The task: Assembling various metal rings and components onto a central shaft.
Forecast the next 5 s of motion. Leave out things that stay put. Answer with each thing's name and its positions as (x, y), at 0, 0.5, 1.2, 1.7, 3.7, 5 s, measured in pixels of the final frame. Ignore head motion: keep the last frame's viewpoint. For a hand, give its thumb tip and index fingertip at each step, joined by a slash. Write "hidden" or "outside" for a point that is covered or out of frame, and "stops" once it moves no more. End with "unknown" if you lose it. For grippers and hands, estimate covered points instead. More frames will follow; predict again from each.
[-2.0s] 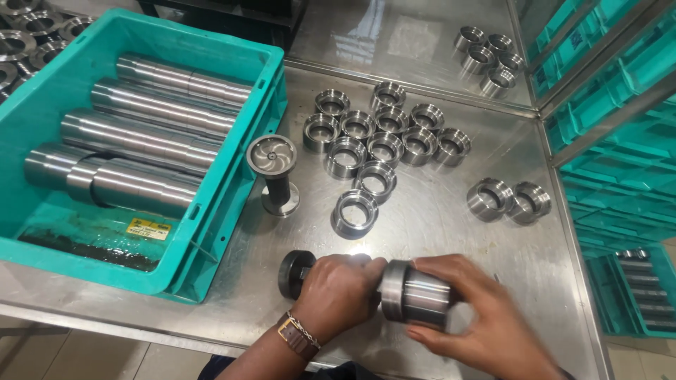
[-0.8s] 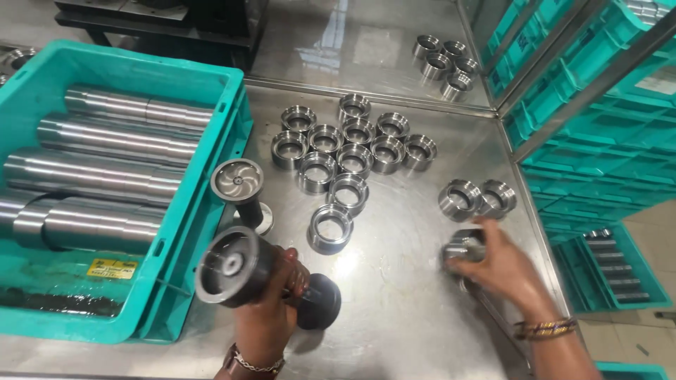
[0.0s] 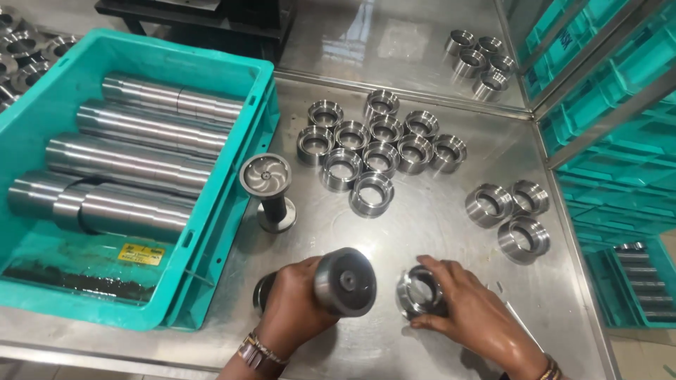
double-ended plug gauge: (312, 287) (327, 299) (331, 302) (316, 275) hidden (328, 254)
machined steel ring: (489, 205) (489, 205) (489, 205) (489, 205) (468, 171) hidden
machined steel ring: (527, 198) (527, 198) (527, 198) (527, 198) (498, 164) hidden
machined steel ring: (420, 292) (427, 309) (403, 317) (439, 301) (488, 198) hidden
machined steel ring: (447, 153) (447, 153) (447, 153) (447, 153) (447, 153) (447, 227)
left hand: (348, 297)/(341, 267) (357, 304)/(359, 284) (367, 305)/(369, 292) (332, 245)/(329, 246) unknown
right hand: (408, 320)/(418, 261) (414, 338)/(410, 272) (388, 349)/(387, 285) (421, 333)/(429, 262) (493, 197)/(483, 177) (442, 244)/(453, 216)

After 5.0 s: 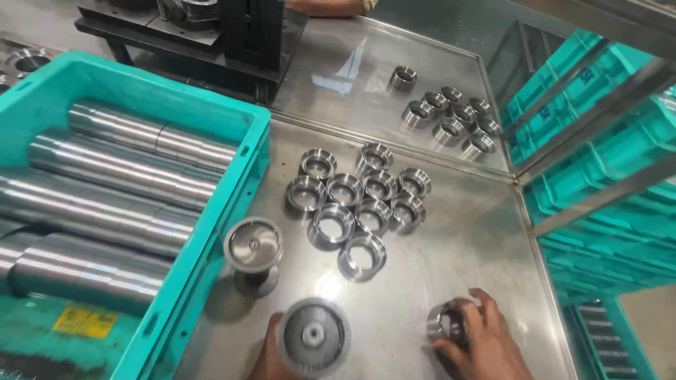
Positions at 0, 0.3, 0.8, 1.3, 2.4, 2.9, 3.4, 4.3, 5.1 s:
double-ended plug gauge: (313, 340) (324, 361) outside outside outside outside outside outside (312, 379)
machined steel ring: (448, 325) outside outside outside outside outside stops
machined steel ring: (362, 255) (362, 255) (362, 255) (362, 255) (362, 255) (362, 255) (412, 365) outside outside
left hand: outside/(313, 375) (346, 366)/(346, 344) outside outside (301, 347)/(299, 364) outside/(340, 367) outside/(347, 371) outside (316, 333)/(313, 344)
right hand: (439, 336)/(451, 304) outside/(423, 351) outside outside/(391, 374) outside/(413, 345) (386, 311)/(396, 269) outside/(399, 339) outside outside/(423, 362)

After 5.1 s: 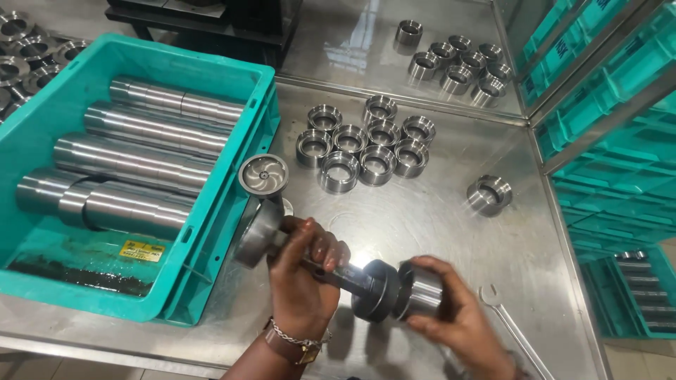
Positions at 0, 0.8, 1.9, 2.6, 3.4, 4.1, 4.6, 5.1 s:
double-ended plug gauge: (315, 263) (289, 276) (329, 287) (339, 297) (325, 267) (316, 279) (311, 282) (339, 290)
machined steel ring: (419, 292) (462, 248) (495, 198) stops
machined steel ring: (410, 157) (410, 157) (420, 272) (401, 313) (416, 302) (428, 235) (446, 206) (466, 175)
machined steel ring: (376, 165) (376, 165) (376, 165) (376, 165) (376, 165) (376, 165) (376, 165) (424, 264)
left hand: (315, 227)/(315, 238) (311, 269)/(322, 249) (358, 292)/(358, 279) (376, 306)/(374, 291) (312, 223)/(318, 249) (335, 257)/(330, 265) (346, 281)/(343, 273) (377, 303)/(373, 277)
right hand: (408, 322)/(417, 262) (444, 269)/(458, 221) (420, 287)/(424, 248) (392, 339)/(396, 276) (399, 332)/(410, 266) (414, 252)/(430, 210) (425, 169)/(440, 143) (413, 292)/(417, 239)

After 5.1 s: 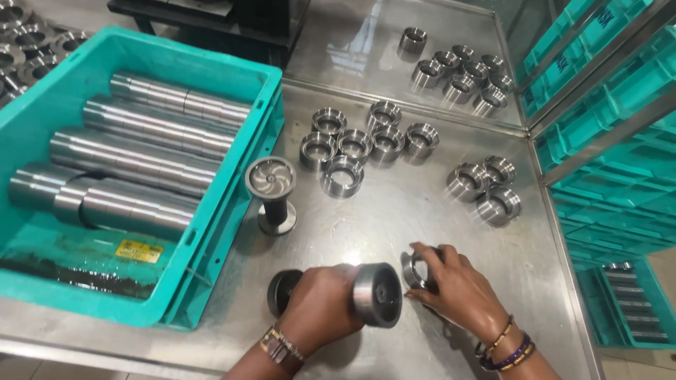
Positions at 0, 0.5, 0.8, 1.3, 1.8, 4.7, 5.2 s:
double-ended plug gauge: (334, 294) (336, 301) (333, 302) (333, 300) (322, 268) hidden (324, 254)
machined steel ring: (420, 270) (429, 318) (414, 318) (402, 319) (454, 299) hidden hidden
machined steel ring: (420, 140) (420, 140) (420, 140) (420, 140) (420, 140) (420, 140) (435, 237)
left hand: (372, 308)/(369, 281) (368, 308)/(370, 293) (370, 311)/(372, 293) (373, 310)/(374, 295) (356, 247)/(347, 248) unknown
right hand: (407, 297)/(411, 244) (415, 349)/(412, 287) (402, 350)/(404, 284) (386, 348)/(393, 284) (434, 327)/(445, 263) (419, 60)/(422, 53) (428, 255)/(437, 222)

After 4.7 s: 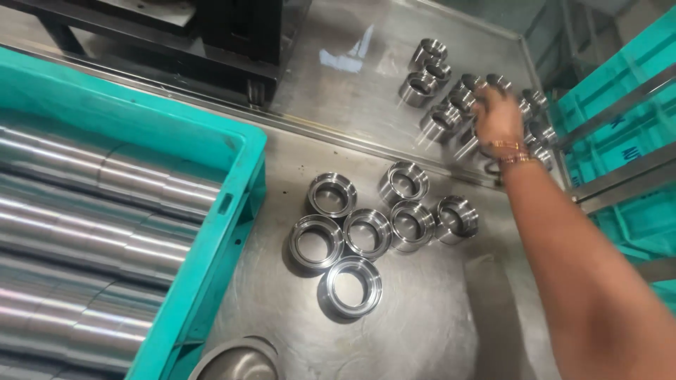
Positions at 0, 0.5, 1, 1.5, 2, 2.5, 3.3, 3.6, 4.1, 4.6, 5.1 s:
machined steel ring: (454, 218) outside outside outside outside outside outside outside stops
machined steel ring: (352, 287) (352, 287) (352, 287) (352, 287) (352, 287) (352, 287) (352, 287) (352, 287) outside outside outside
right hand: (473, 110)/(476, 99) outside outside outside outside outside outside outside/(406, 319) outside outside outside

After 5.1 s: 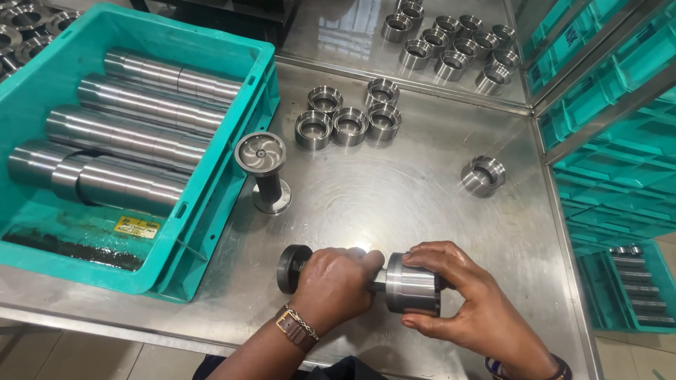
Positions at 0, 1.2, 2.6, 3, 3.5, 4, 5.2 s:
double-ended plug gauge: (340, 277) (318, 248) (318, 257) (332, 271) (332, 277) (349, 255) (284, 241)
machined steel ring: (415, 285) (404, 284) (485, 199) stops
machined steel ring: (382, 121) (382, 121) (408, 252) (434, 266) (406, 286) (490, 275) (439, 167)
left hand: (363, 284)/(368, 272) (313, 209)/(316, 234) (342, 268)/(347, 241) (354, 277)/(353, 262) (359, 285)/(365, 270) (370, 256)/(364, 251) (311, 228)/(308, 224)
right hand: (404, 324)/(404, 264) (380, 312)/(396, 253) (401, 269)/(411, 230) (414, 294)/(419, 237) (393, 322)/(392, 258) (444, 312)/(465, 244) (420, 189)/(434, 154)

